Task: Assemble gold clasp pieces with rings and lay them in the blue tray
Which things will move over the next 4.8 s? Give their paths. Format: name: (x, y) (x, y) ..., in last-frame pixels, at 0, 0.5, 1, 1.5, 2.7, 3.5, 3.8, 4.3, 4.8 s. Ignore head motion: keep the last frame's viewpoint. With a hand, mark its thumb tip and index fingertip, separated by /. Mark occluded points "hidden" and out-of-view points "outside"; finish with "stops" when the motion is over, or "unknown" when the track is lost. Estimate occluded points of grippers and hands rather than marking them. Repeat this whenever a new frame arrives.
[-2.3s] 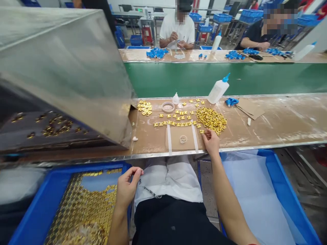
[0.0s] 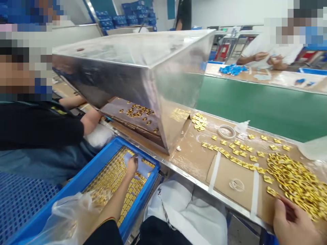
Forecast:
small square gold clasp piece: hidden (200, 187) (223, 185) (223, 187) (222, 183) stops
thin applicator stick: hidden (258, 205) (245, 188) (245, 185) (233, 190) (230, 190) stops
left hand: (142, 155)/(140, 155) (202, 189)/(201, 188) (226, 191)/(224, 185) (226, 192)/(225, 189) (226, 190)/(224, 185) (228, 189)/(222, 186) stops
right hand: (275, 196)/(272, 194) (260, 203)/(257, 195) (247, 189)/(239, 185) (249, 186)/(243, 182) (240, 196)/(236, 191) (234, 193)/(230, 189) stops

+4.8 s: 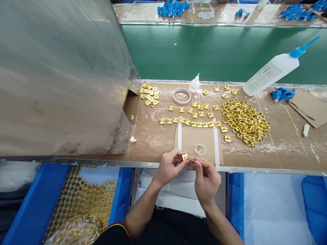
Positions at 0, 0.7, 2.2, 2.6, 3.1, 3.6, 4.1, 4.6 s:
thin applicator stick: (193, 161) (193, 161) (195, 162) (195, 162) (195, 160) (194, 160) (194, 160) (202, 157)
left hand: (190, 160)/(186, 157) (191, 161)/(187, 157) (189, 163)/(191, 157) (189, 163)/(192, 157) (190, 164)/(194, 156) (190, 165)/(194, 156) (188, 165)/(194, 155) (190, 164)/(192, 157)
right hand: (196, 161)/(192, 162) (195, 162)/(191, 162) (197, 163)/(194, 161) (198, 162)/(195, 161) (197, 159)/(194, 160) (197, 159)/(192, 161) (197, 159)/(191, 161) (208, 156)/(202, 156)

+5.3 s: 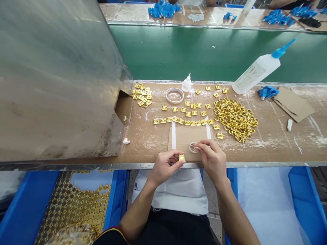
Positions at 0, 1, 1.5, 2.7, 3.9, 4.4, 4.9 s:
thin applicator stick: (197, 148) (192, 160) (189, 159) stops
right hand: (199, 145)/(193, 147) (198, 160)/(193, 161) (192, 157)/(186, 160) stops

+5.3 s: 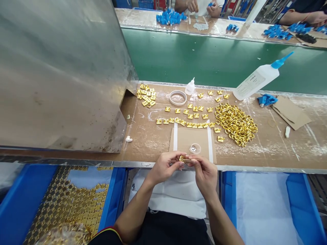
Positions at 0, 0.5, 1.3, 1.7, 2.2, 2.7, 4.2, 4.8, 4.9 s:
thin applicator stick: (189, 160) (189, 160) (189, 160) (189, 161) (189, 160) (189, 160) (197, 148) (190, 161) (190, 162)
right hand: (193, 158)/(187, 160) (193, 158)/(187, 161) (193, 157)/(187, 161) (193, 157)/(188, 161) (193, 157)/(188, 161) (193, 158)/(188, 160) (200, 147)/(194, 148) (196, 163)/(191, 163) (195, 163)/(189, 162)

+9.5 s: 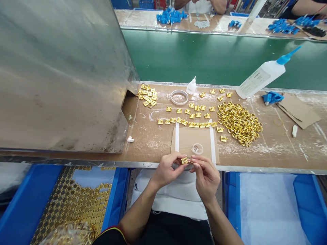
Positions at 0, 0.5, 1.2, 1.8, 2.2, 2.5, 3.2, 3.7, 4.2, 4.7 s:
thin applicator stick: (192, 163) (191, 163) (192, 162) (192, 162) (192, 162) (191, 162) (201, 149) (200, 150) (203, 149) (198, 162)
right hand: (195, 162)/(189, 162) (194, 163)/(189, 162) (195, 161)/(188, 161) (196, 160)/(189, 161) (197, 160)/(190, 161) (195, 160)/(188, 160) (204, 150)/(198, 145) (203, 151)/(199, 150) (208, 150)/(204, 149) (204, 164)/(200, 162)

